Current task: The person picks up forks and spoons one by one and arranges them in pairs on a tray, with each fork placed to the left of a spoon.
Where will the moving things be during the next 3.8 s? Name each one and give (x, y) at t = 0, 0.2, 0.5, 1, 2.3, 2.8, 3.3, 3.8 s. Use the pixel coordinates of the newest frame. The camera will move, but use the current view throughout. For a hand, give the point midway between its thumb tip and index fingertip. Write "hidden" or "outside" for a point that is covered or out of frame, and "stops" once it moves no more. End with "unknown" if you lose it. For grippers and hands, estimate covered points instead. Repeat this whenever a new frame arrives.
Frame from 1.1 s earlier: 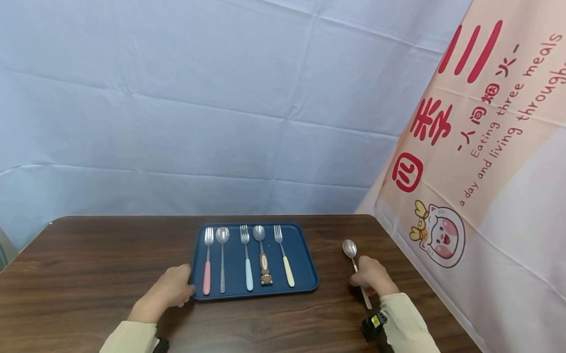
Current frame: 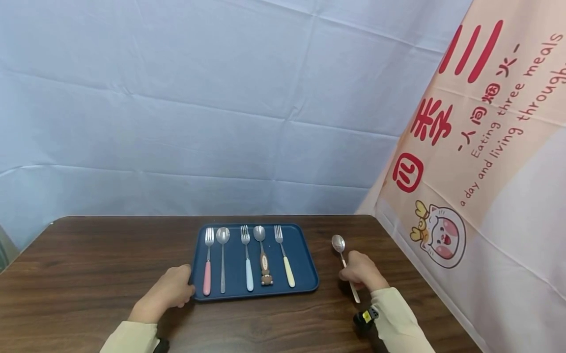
silver metal spoon: (345, 266) (339, 264) (332, 263) (318, 260) (298, 255) (298, 255) (298, 255) hidden
right hand: (353, 273) (349, 273) (340, 271) (327, 268) (305, 263) stops

